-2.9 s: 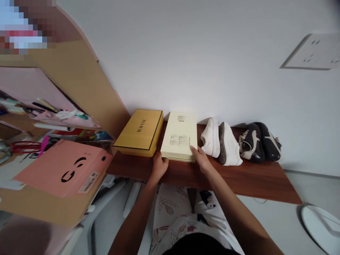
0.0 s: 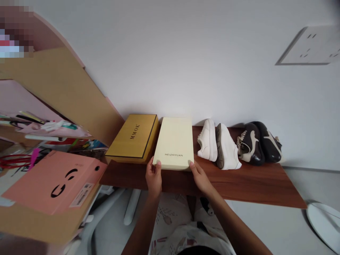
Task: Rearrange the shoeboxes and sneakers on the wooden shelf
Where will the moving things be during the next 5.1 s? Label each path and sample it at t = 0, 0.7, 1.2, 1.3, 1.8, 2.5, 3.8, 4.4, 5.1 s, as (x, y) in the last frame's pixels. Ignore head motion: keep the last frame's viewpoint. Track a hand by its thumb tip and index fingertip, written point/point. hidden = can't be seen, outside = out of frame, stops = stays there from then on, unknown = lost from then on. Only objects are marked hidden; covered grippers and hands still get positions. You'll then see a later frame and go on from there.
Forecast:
white sneaker: (227, 148) (227, 148) (228, 147) (229, 146) (229, 144) (222, 141) stops
black sneaker with cream laces: (251, 145) (251, 145) (251, 145) (251, 145) (251, 145) (251, 145) (240, 139) (243, 138) (245, 142)
left hand: (158, 161)/(154, 157) (159, 159)/(153, 156) (214, 157)/(202, 147) (214, 154)/(202, 145) (220, 157)/(213, 150) (212, 156)/(210, 149) (260, 159)/(254, 153) (258, 157)/(256, 153) (241, 182)/(244, 178)
right hand: (192, 163)/(188, 157) (194, 163)/(192, 156) (231, 165)/(234, 158) (229, 164)/(229, 158) (228, 161)/(232, 159) (219, 158)/(220, 153) (263, 157)/(269, 154) (261, 155)/(262, 153) (242, 174)/(237, 170)

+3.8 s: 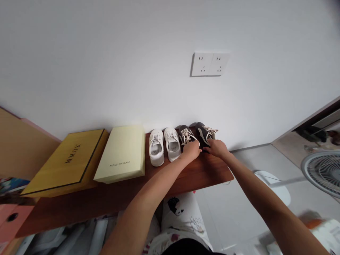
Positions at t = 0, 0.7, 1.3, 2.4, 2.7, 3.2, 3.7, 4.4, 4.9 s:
mustard yellow shoebox: (69, 161) (69, 161) (69, 161) (47, 163) (71, 162) (72, 164) (71, 161) stops
left hand: (201, 152)/(197, 148) (200, 150)/(200, 147) (178, 178)/(181, 174) (63, 184)/(50, 189) (79, 196)/(83, 191) (81, 194)/(84, 194) (93, 192)/(86, 187) (152, 155)/(154, 156) (166, 167)/(158, 157)
right hand: (205, 149)/(209, 146) (203, 149)/(204, 147) (180, 171)/(179, 167) (101, 181)/(112, 176) (112, 187)/(110, 187) (116, 188)/(113, 189) (140, 191)/(136, 187) (180, 151)/(179, 149) (198, 162)/(204, 156)

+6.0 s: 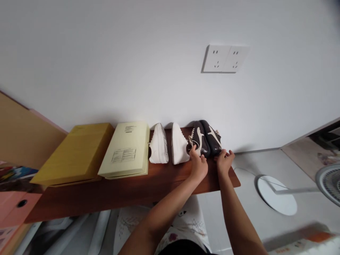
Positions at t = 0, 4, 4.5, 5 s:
mustard yellow shoebox: (76, 154) (69, 160) (75, 159) (79, 155)
right hand: (224, 150)/(230, 151) (63, 171)/(82, 164) (72, 174)/(94, 164) (69, 180)/(95, 167)

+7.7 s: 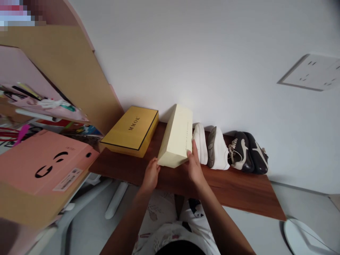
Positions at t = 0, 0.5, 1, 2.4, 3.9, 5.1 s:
cream shoebox: (176, 136) (170, 138) (167, 142) (170, 138) stops
left hand: (155, 158)/(158, 156) (148, 158)/(150, 157) (151, 157)/(148, 160) (203, 160)/(193, 149) (215, 161)/(215, 151) (248, 166)/(247, 162)

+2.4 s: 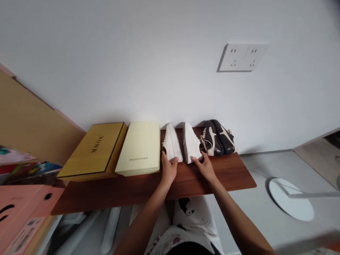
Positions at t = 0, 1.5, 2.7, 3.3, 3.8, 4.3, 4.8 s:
cream shoebox: (139, 148) (139, 148) (139, 148) (139, 148) (139, 148) (140, 152) (150, 155)
mustard yellow shoebox: (95, 150) (95, 150) (95, 150) (95, 150) (95, 150) (89, 155) (98, 147)
left hand: (178, 160)/(168, 152) (188, 157)/(187, 147) (219, 151)/(218, 148) (216, 151)/(214, 145) (116, 187)/(116, 185) (84, 170)/(80, 174) (100, 181)/(102, 177)
right hand: (195, 159)/(199, 153) (199, 152)/(199, 147) (224, 150)/(226, 148) (216, 147)/(214, 141) (151, 187)/(154, 184) (152, 165)/(155, 169) (129, 189)/(122, 185)

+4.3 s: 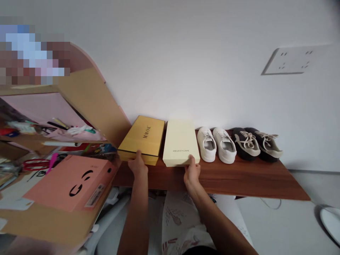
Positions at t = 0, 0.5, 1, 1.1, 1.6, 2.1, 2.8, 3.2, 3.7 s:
cream shoebox: (181, 143) (192, 146) (184, 143) (184, 143) stops
mustard yellow shoebox: (142, 140) (148, 135) (148, 140) stops
white sneaker: (207, 144) (207, 144) (207, 144) (207, 144) (209, 141) (214, 139) (212, 142) stops
white sneaker: (224, 145) (224, 145) (224, 145) (224, 145) (226, 143) (231, 140) stops
black sneaker with cream laces: (246, 143) (246, 143) (246, 143) (246, 143) (246, 143) (246, 143) (246, 143) (246, 139) (252, 139)
black sneaker with cream laces: (267, 145) (267, 145) (267, 145) (267, 145) (267, 145) (267, 145) (267, 145) (264, 139) (270, 140)
left hand: (141, 150)/(137, 153) (150, 162)/(150, 159) (151, 165)/(150, 165) (149, 162)/(147, 163) (219, 163)/(218, 152) (212, 145)/(209, 145) (226, 162)/(219, 153) (261, 153)/(259, 148) (253, 148)/(248, 140)
right hand: (193, 155)/(194, 159) (175, 170)/(170, 166) (173, 168)/(170, 168) (174, 170)/(171, 169) (224, 156)/(237, 149) (238, 150)/(235, 148) (261, 166)/(257, 167) (268, 146)/(274, 143) (282, 146)/(284, 150)

